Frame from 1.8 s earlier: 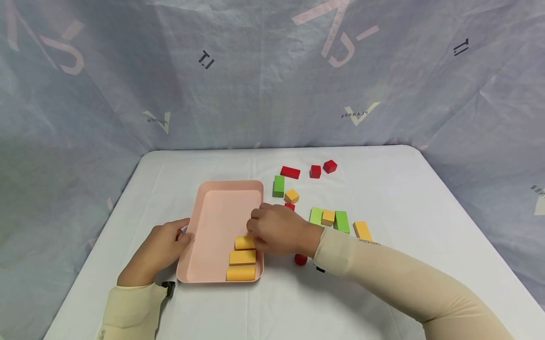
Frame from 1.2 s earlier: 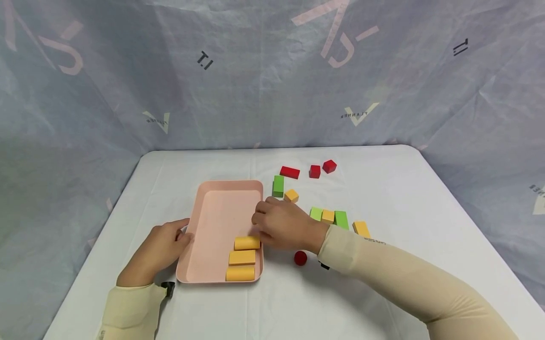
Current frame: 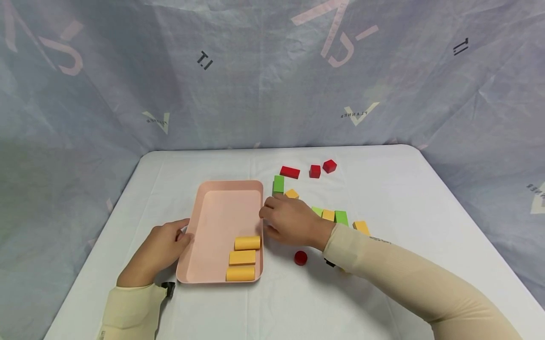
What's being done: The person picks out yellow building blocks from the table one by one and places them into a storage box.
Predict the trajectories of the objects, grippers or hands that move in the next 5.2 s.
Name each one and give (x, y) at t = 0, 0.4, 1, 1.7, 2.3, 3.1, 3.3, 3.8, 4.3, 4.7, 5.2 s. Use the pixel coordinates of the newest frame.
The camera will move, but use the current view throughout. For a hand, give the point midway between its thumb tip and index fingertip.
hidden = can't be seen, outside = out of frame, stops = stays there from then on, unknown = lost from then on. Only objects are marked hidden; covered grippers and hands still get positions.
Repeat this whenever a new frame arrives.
right hand: (265, 224) (266, 222) (274, 220) (277, 219) (279, 214) (283, 209) (284, 208) (285, 205) (287, 202) (289, 199) (291, 197)

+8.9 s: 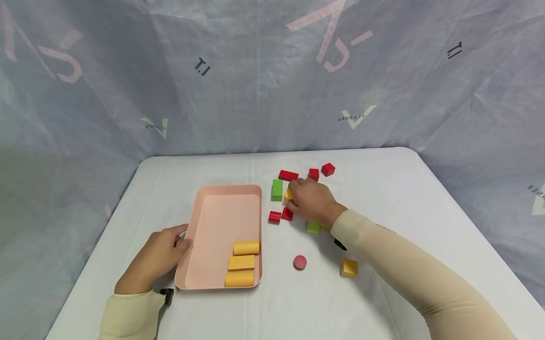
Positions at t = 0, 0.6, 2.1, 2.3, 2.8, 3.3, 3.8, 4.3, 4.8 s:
small yellow cube: (289, 195) (287, 195) (283, 197) (281, 198) (278, 201) (275, 205) (273, 206) (272, 210) (269, 212)
right hand: (290, 200) (290, 201) (284, 202) (282, 203) (279, 205) (277, 208) (274, 211) (272, 214) (271, 215)

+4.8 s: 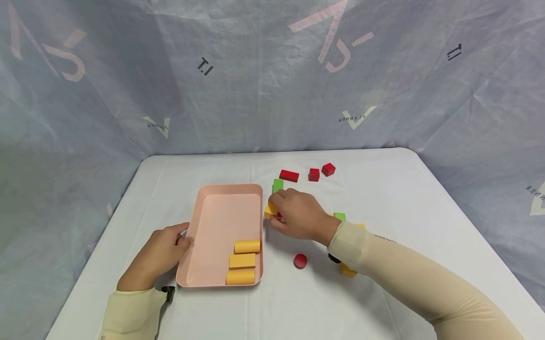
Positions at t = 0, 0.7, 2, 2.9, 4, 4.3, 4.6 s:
small yellow cube: (270, 211) (266, 214) (258, 220) (253, 224) stops
right hand: (272, 214) (267, 217) (258, 225) (254, 228) (257, 230) stops

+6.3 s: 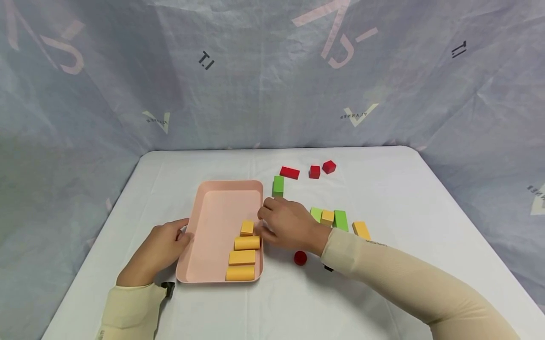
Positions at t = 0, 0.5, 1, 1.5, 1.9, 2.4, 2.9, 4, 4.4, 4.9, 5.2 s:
right hand: (261, 227) (264, 227) (272, 226) (275, 224) (282, 223) (286, 221) (294, 220) (311, 220) (320, 220) (326, 224) (328, 222)

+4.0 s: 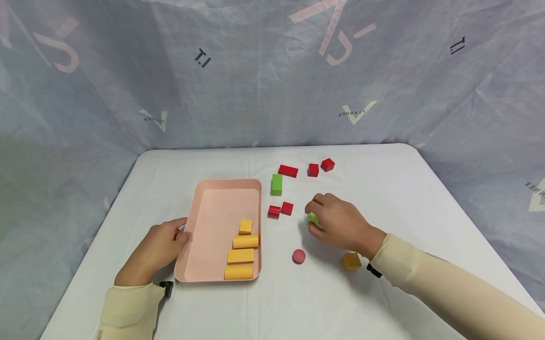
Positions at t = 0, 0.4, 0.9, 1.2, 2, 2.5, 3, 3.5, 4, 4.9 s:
right hand: (310, 219) (319, 218) (324, 222) (327, 221) (326, 217) (324, 217) (323, 217) (323, 218) (322, 217) (314, 215)

